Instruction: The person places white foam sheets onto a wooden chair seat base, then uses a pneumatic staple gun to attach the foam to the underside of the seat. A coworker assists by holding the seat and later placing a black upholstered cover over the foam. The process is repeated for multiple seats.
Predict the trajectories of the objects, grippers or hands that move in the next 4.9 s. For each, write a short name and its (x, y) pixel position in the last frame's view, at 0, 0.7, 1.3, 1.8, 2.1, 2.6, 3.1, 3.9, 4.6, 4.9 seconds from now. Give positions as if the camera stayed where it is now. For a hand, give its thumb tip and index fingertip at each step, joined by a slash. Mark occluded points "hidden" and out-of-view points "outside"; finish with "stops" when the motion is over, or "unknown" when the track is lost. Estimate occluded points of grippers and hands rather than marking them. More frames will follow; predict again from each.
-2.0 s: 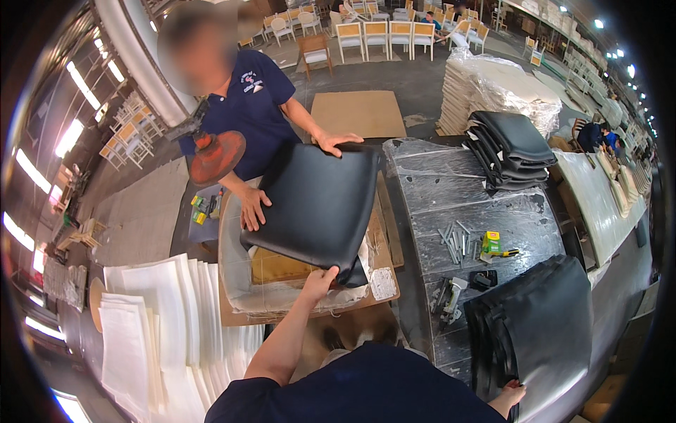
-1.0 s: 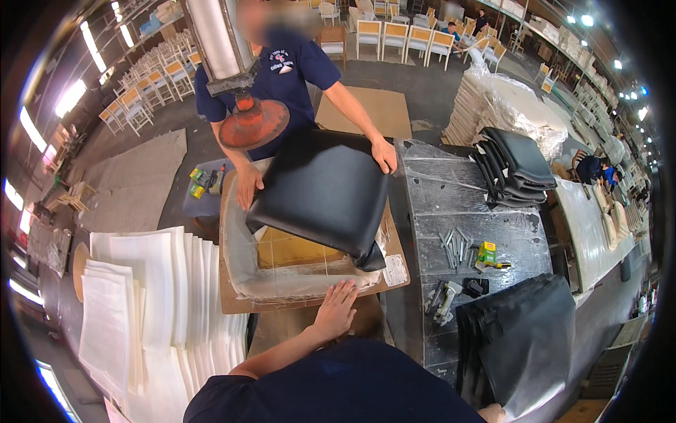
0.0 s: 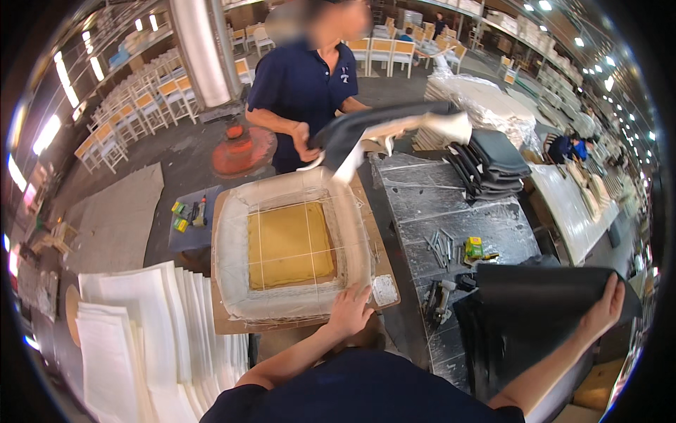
black faux leather sheet: (544, 317) (506, 285) (462, 249) (393, 290) (394, 274) (388, 272) (351, 271) (314, 270) (294, 239) (298, 235)
left hand: (372, 310)/(370, 284) (346, 328)/(340, 303) (315, 323)/(305, 304) (388, 266)/(380, 228) (371, 260)/(374, 242) (359, 251)/(362, 246) (293, 250)/(298, 249) (197, 307)/(197, 295) (222, 194)/(213, 179) (235, 270)/(216, 267)
right hand: (615, 278)/(615, 274) (548, 242)/(549, 254) (495, 213)/(500, 219) (384, 238)/(391, 242) (378, 246)/(381, 253) (393, 253)/(398, 227) (426, 210)/(431, 206) (414, 183)/(418, 180) (335, 141)/(341, 134) (379, 210)/(391, 199)

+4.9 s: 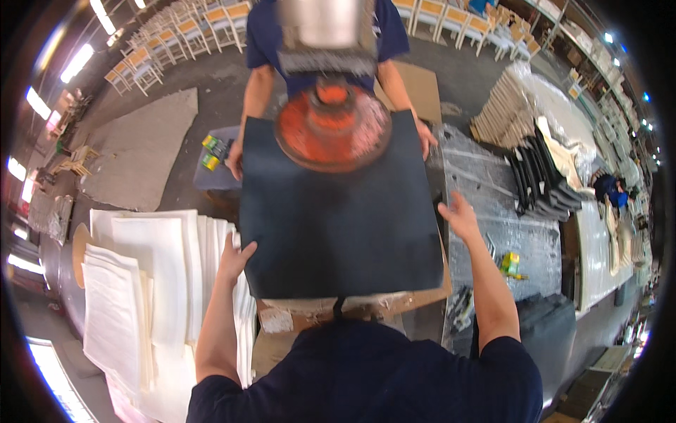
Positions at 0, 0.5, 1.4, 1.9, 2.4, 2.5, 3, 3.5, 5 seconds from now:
black faux leather sheet: (340, 211) (351, 249) (332, 265) (337, 270) (260, 306) (258, 288) (239, 272) (241, 260) (240, 257)
wooden seat base with white foam: (113, 315) (113, 315) (113, 315) (113, 315) (113, 315) (113, 315) (113, 315) (101, 327) (88, 313)
left hand: (257, 241)/(233, 230) (246, 282)/(248, 279) (252, 299)/(256, 297) (260, 299)/(261, 295) (267, 302)/(266, 301) (253, 308)/(254, 307) (130, 353)/(123, 346) (133, 347)/(118, 332) (76, 314)/(73, 308)
right hand: (437, 203)/(449, 191) (435, 260)/(437, 265) (437, 243)/(436, 248) (438, 241)/(438, 245) (333, 302)/(336, 293) (336, 303)/(340, 296) (330, 299)/(335, 294) (337, 301)/(339, 296) (339, 308)/(340, 302)

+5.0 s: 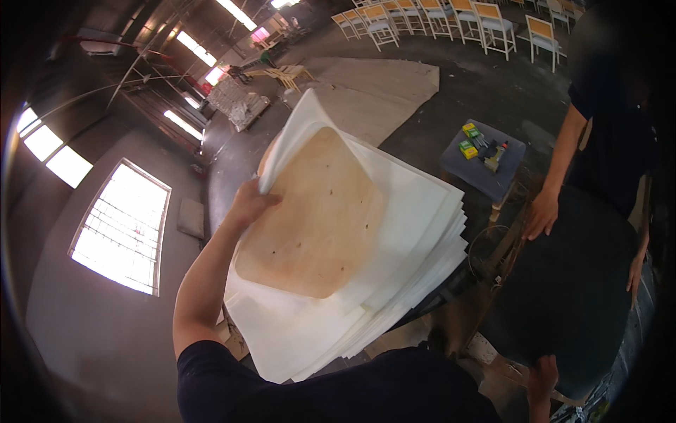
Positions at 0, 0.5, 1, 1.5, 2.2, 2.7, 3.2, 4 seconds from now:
black faux leather sheet: (565, 291) (560, 386) stops
wooden seat base with white foam: (308, 211) (299, 117) (334, 86) (463, 163) (588, 268) (602, 274) (596, 277) (585, 287)
left hand: (278, 197)/(275, 189) (151, 112)/(166, 99) (226, 185)/(239, 169) (373, 199)/(401, 185) (494, 254)/(513, 247) (521, 265)/(539, 257) (528, 271)/(538, 260) (522, 297)/(519, 285)
right hand: (532, 370)/(538, 366) (371, 288)/(368, 277) (364, 233)/(366, 201) (537, 264)/(519, 240) (627, 331)/(619, 310) unknown

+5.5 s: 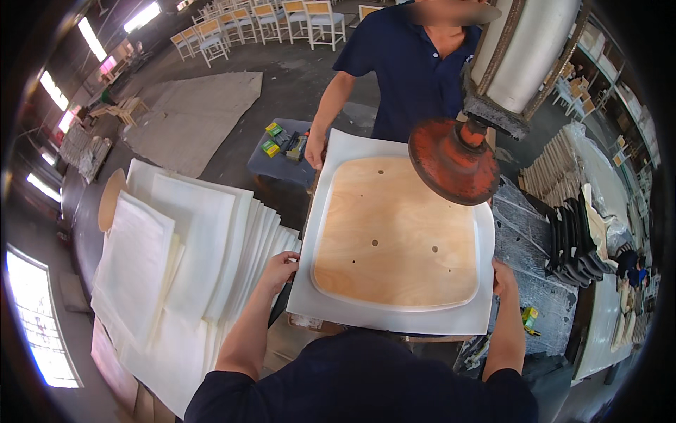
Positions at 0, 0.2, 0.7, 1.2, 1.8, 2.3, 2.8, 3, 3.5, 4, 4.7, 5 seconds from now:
black faux leather sheet: (386, 333) (391, 333) (396, 331) (396, 333) (397, 335) (394, 334) (392, 333) (401, 334) (401, 329) (382, 320) (336, 236) (336, 236)
left hand: (304, 261)/(303, 256) (308, 254)/(306, 252) (307, 254)/(302, 261) (307, 252)/(300, 259) (306, 252)/(300, 257) (309, 250)/(305, 260) (310, 250)/(305, 260) (318, 248)/(311, 260) (322, 256)/(310, 266) (319, 254)/(307, 264) (369, 283)/(375, 251) (373, 280)/(380, 246)
right hand: (489, 254)/(482, 254) (485, 266)/(482, 260) (473, 265)/(476, 258) (473, 267)/(475, 261) (471, 268)/(472, 266) (479, 268)/(477, 268) (480, 269)/(480, 271) (482, 268)/(479, 272) (472, 272)/(481, 282) (467, 275)/(471, 280) (414, 278)/(424, 251) (414, 279)/(426, 254)

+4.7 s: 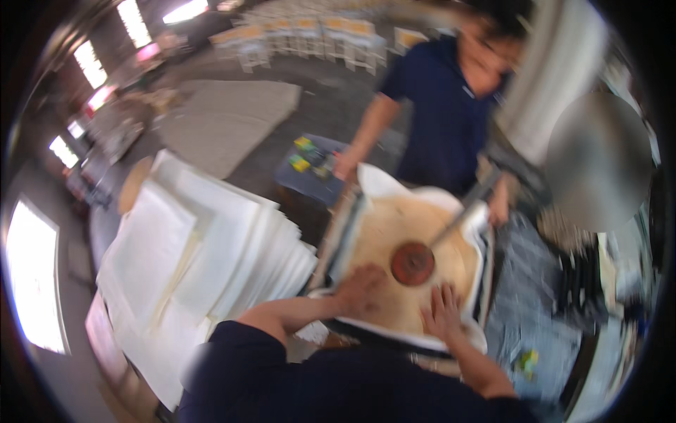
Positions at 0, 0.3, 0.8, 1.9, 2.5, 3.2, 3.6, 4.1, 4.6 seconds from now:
black faux leather sheet: (386, 341) (386, 341) (386, 341) (372, 329) (380, 330) (381, 326) (390, 337) stops
left hand: (378, 309)/(389, 279) (382, 306)/(395, 275) (372, 321)/(383, 300) (370, 314)/(381, 333) (362, 305)/(372, 324) (361, 306)/(375, 326) (344, 307)/(356, 321) (346, 312)/(354, 326) (360, 319)/(370, 333)
right hand: (422, 310)/(436, 286) (422, 312)/(437, 289) (419, 312)/(440, 288) (417, 318)/(407, 326) (411, 316)/(401, 326) (428, 314)/(414, 327) (450, 340)/(433, 349) (445, 343)/(428, 351) (437, 342)/(419, 353)

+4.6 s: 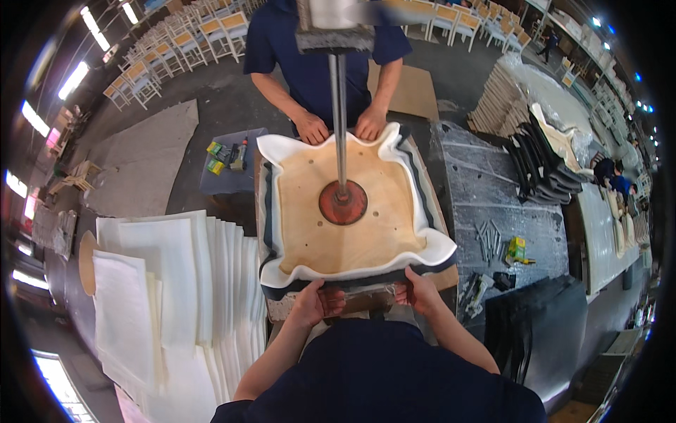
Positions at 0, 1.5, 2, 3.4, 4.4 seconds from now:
black faux leather sheet: (359, 281) (351, 292) stops
left hand: (320, 277)/(337, 286) (329, 286)/(324, 274) (325, 298)/(323, 274) (317, 295)/(322, 276) (334, 175)/(336, 154)
right hand: (406, 264)/(394, 282) (382, 293)/(360, 272) (377, 293)/(357, 274) (372, 299)/(357, 274) (386, 299)/(370, 282)

